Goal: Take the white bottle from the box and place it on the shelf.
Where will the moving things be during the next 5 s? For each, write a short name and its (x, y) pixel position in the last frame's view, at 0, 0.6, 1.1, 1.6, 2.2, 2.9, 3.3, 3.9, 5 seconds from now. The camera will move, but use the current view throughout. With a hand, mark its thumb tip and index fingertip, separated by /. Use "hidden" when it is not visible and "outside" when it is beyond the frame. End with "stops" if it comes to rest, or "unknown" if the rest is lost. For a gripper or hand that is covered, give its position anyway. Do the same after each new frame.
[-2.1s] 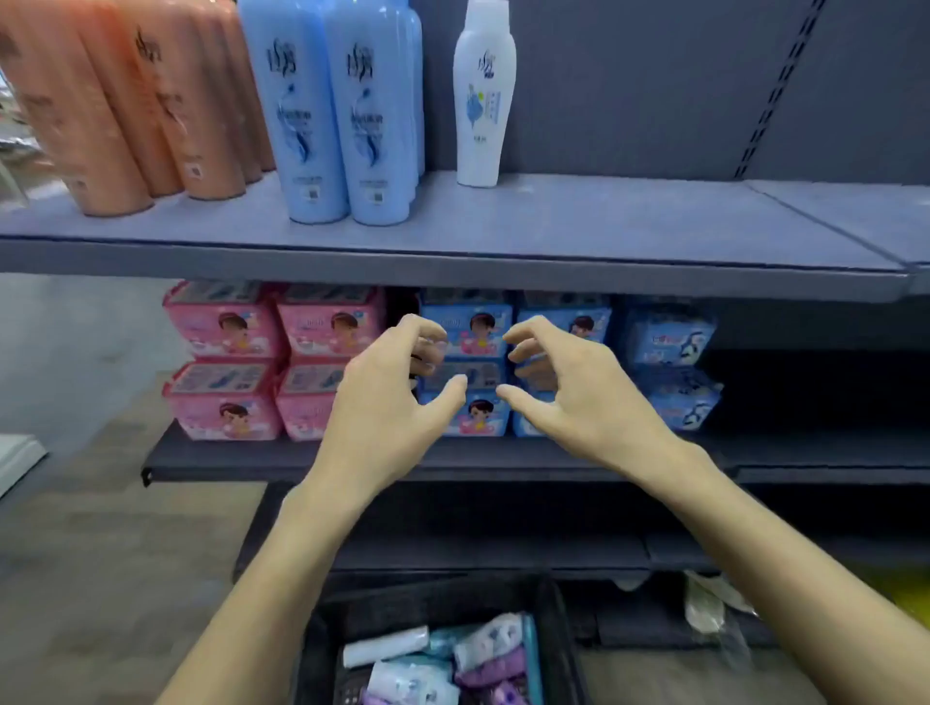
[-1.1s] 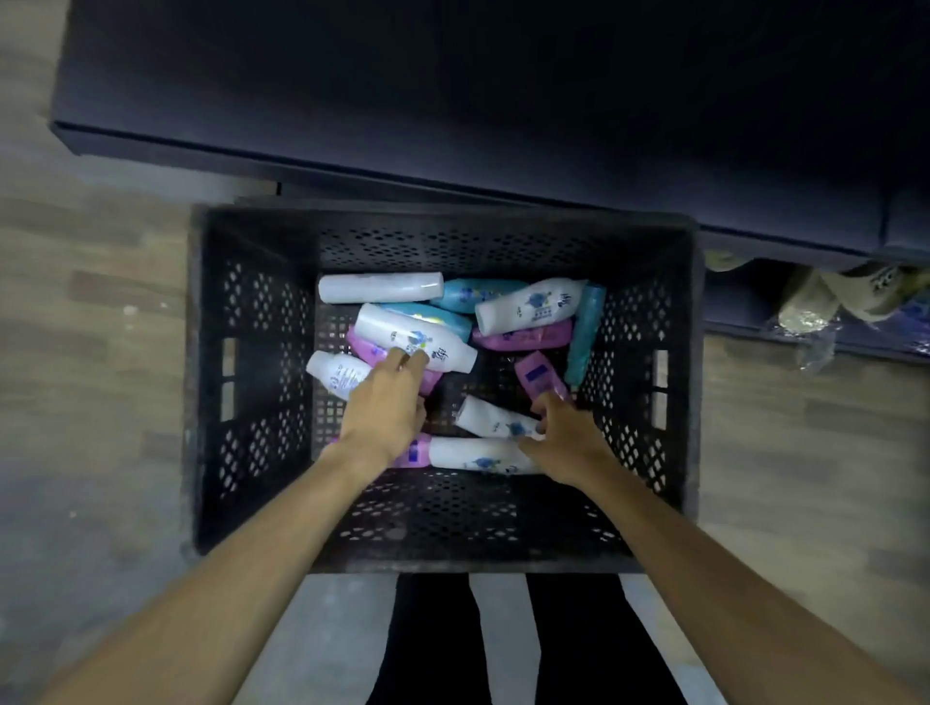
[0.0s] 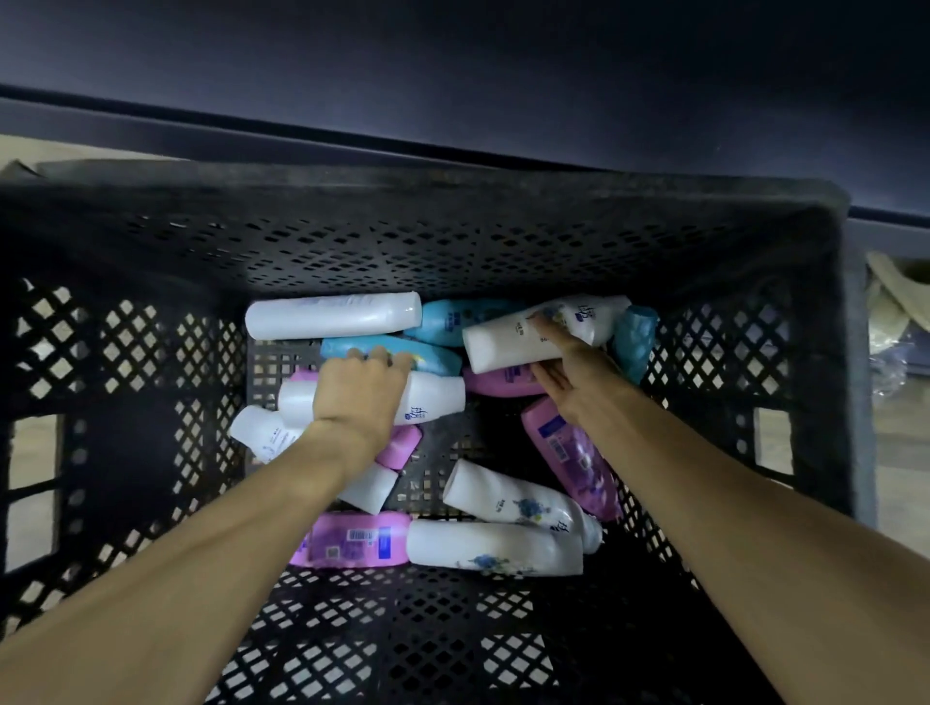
white bottle: (372, 397) (317, 377) hidden hidden hidden hidden hidden hidden hidden
white bottle: (541, 333) (743, 371) hidden hidden hidden hidden hidden hidden hidden
left hand: (368, 402)/(395, 352) (343, 473)/(302, 353) unknown
right hand: (528, 313)/(542, 330) (582, 431)/(622, 334) unknown

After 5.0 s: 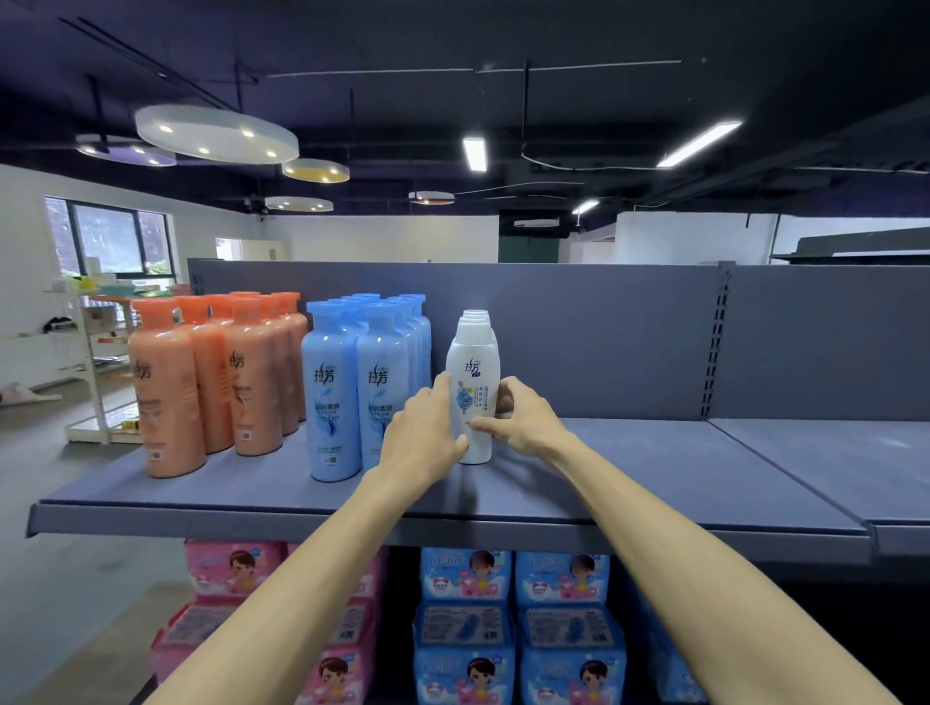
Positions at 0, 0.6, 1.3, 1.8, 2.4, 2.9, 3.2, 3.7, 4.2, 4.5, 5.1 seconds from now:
left hand: (466, 431)/(455, 384) (458, 445)/(443, 393) (398, 552)/(383, 492) outside outside outside outside outside outside outside outside
right hand: (472, 425)/(487, 400) (473, 423)/(495, 405) (442, 564)/(459, 521) outside outside outside outside outside outside outside outside

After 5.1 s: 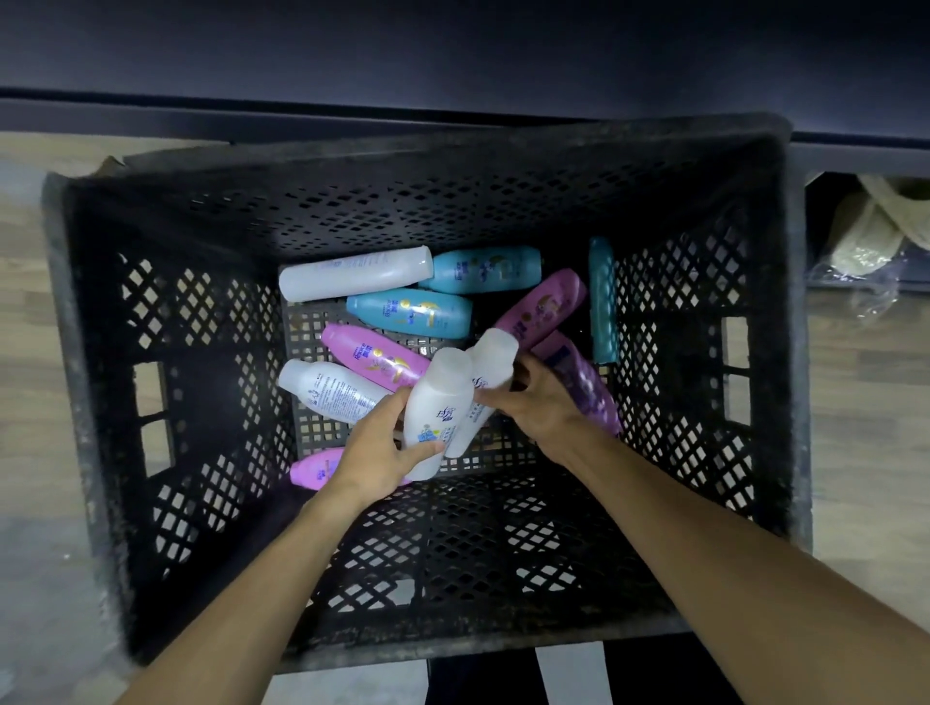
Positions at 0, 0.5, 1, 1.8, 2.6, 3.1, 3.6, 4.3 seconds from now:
white bottle: (436, 411) (434, 381) hidden hidden hidden hidden hidden hidden
white bottle: (482, 390) (547, 347) hidden hidden hidden hidden hidden hidden
left hand: (444, 442)/(430, 389) (447, 435)/(419, 343) unknown
right hand: (472, 398)/(490, 360) (533, 374)/(555, 296) unknown

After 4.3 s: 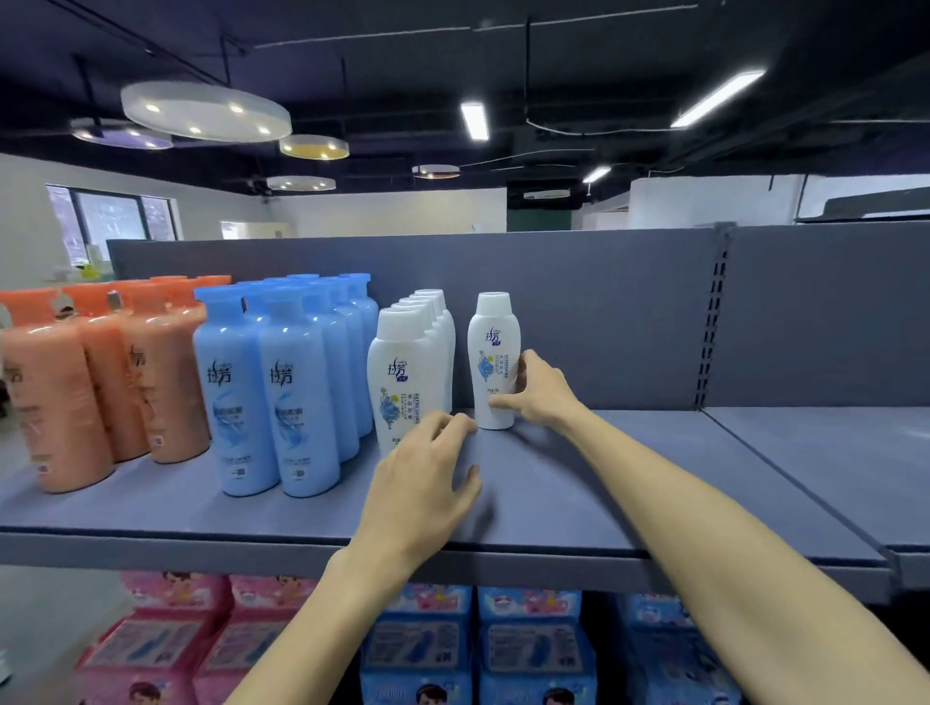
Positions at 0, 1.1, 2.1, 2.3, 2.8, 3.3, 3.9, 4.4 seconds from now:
left hand: (477, 463)/(476, 425) (474, 469)/(472, 431) outside outside outside outside outside outside
right hand: (493, 404)/(513, 380) (493, 421)/(528, 383) outside outside outside outside outside outside

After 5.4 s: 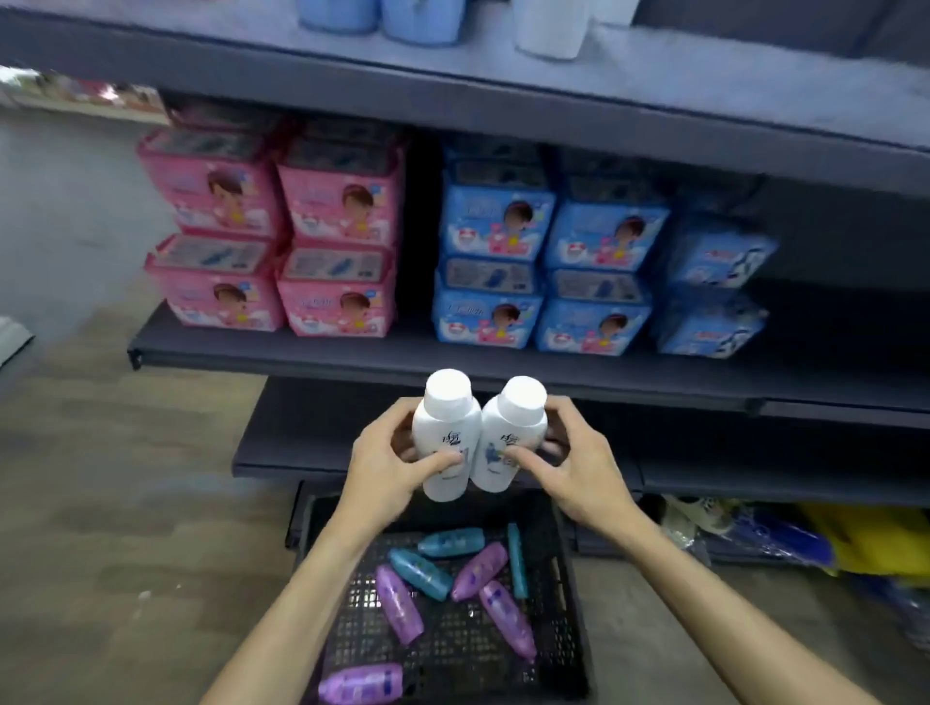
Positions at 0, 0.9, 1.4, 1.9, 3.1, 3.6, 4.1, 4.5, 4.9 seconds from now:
white bottle: (446, 435) outside outside outside outside outside outside outside outside
white bottle: (510, 433) outside outside outside outside outside outside hidden hidden
left hand: (460, 463)/(445, 417) outside outside outside outside outside outside outside outside
right hand: (508, 456)/(523, 413) outside outside outside outside (773, 22)/outside (714, 8)/outside (675, 0)/outside (658, 8)/outside

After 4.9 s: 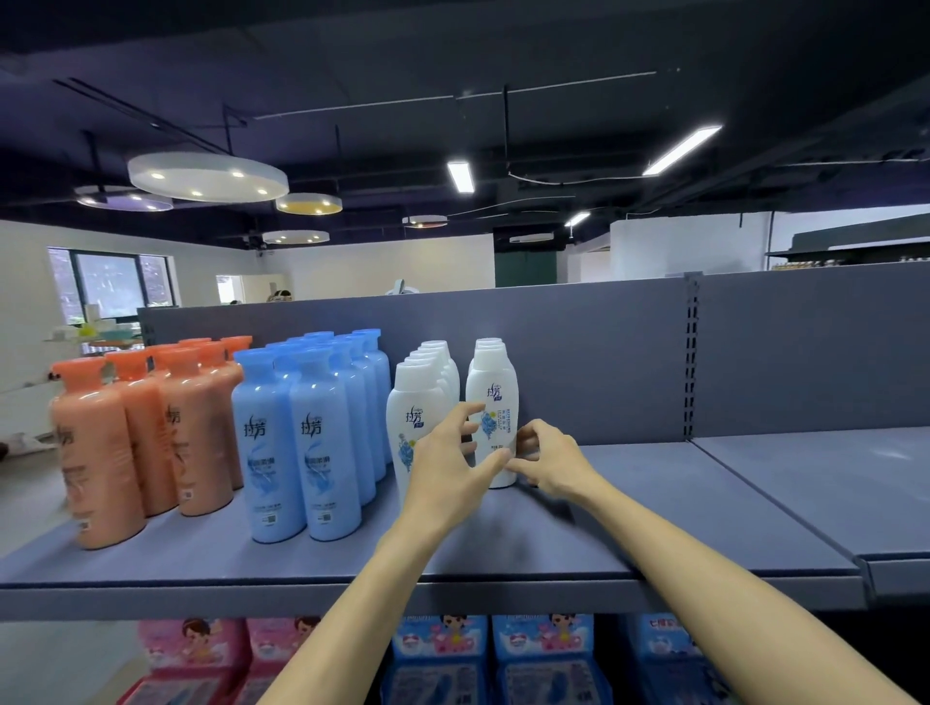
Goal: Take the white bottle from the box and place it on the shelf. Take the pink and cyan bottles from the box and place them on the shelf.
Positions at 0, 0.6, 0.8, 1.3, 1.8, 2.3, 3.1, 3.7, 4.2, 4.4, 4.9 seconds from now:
left hand: (508, 449)/(487, 400) (470, 461)/(469, 412) (462, 458)/(458, 422) (431, 550)/(407, 518) outside outside outside outside outside outside outside
right hand: (506, 465)/(517, 445) (488, 463)/(517, 441) (502, 472)/(535, 448) (504, 631)/(523, 559) outside outside outside outside outside outside outside

